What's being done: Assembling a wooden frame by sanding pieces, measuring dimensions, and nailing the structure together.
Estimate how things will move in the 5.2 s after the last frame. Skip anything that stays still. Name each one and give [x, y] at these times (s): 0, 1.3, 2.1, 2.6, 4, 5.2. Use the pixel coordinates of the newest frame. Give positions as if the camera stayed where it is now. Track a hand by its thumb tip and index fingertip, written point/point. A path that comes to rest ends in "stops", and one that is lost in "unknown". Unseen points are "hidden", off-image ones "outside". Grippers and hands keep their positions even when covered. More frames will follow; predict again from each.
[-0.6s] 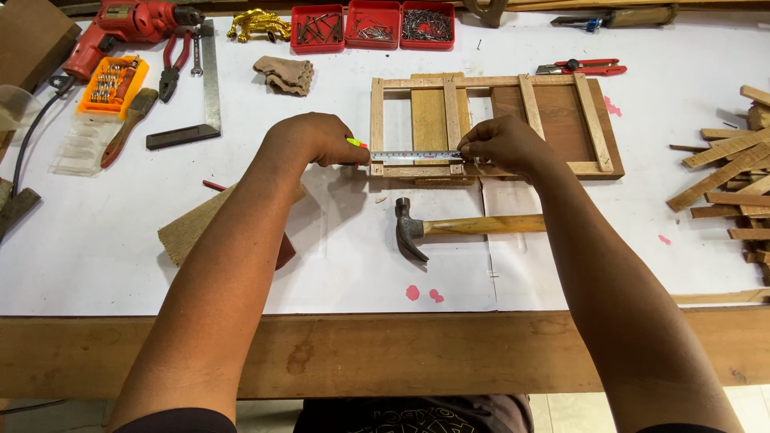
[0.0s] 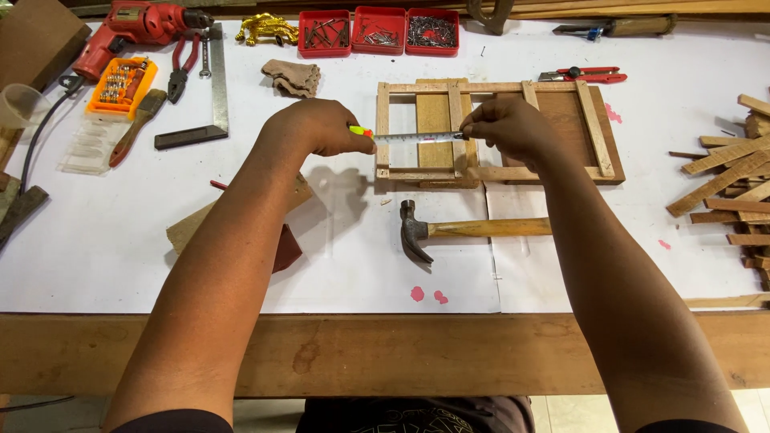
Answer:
black and neon green tape measure: [359, 131] [270, 130] stops
claw hammer with wooden handle: [466, 229] [466, 229] [458, 221] [518, 142] [515, 141] [511, 152]
left hand: [373, 152]/[349, 141] [388, 153]/[387, 120] [447, 165]/[448, 148] [457, 164]/[451, 151] [463, 165]/[455, 165] [461, 180]/[455, 161]
right hand: [466, 129]/[464, 127] [397, 140]/[389, 128] [459, 235]/[456, 219] [528, 156]/[530, 133] [520, 159]/[519, 131] [515, 164]/[514, 140]

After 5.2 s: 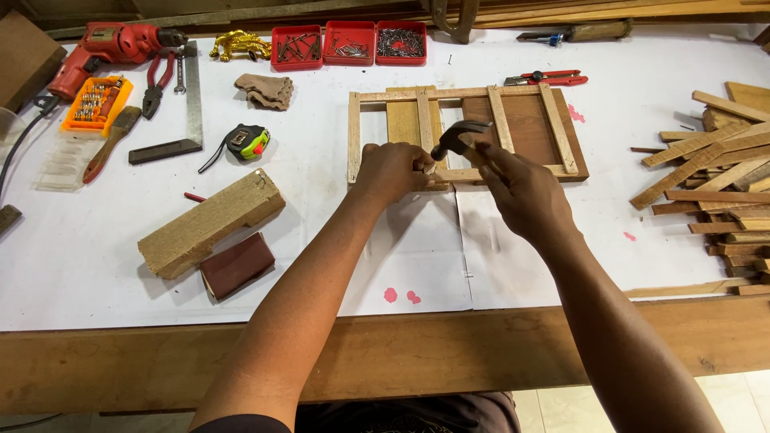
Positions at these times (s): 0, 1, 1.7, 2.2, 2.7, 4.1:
claw hammer with wooden handle: [480, 156] [475, 167] [412, 235] [409, 243] stops
left hand: [435, 185]/[428, 167] [431, 182]/[430, 168] [366, 214]/[361, 201] [433, 152]/[411, 137] [433, 145]/[419, 127] [437, 167]/[410, 139]
right hand: [481, 168]/[480, 144] [477, 162]/[478, 143] [396, 242]/[391, 224] [490, 149]/[498, 132] [495, 154]/[505, 127] [490, 159]/[495, 140]

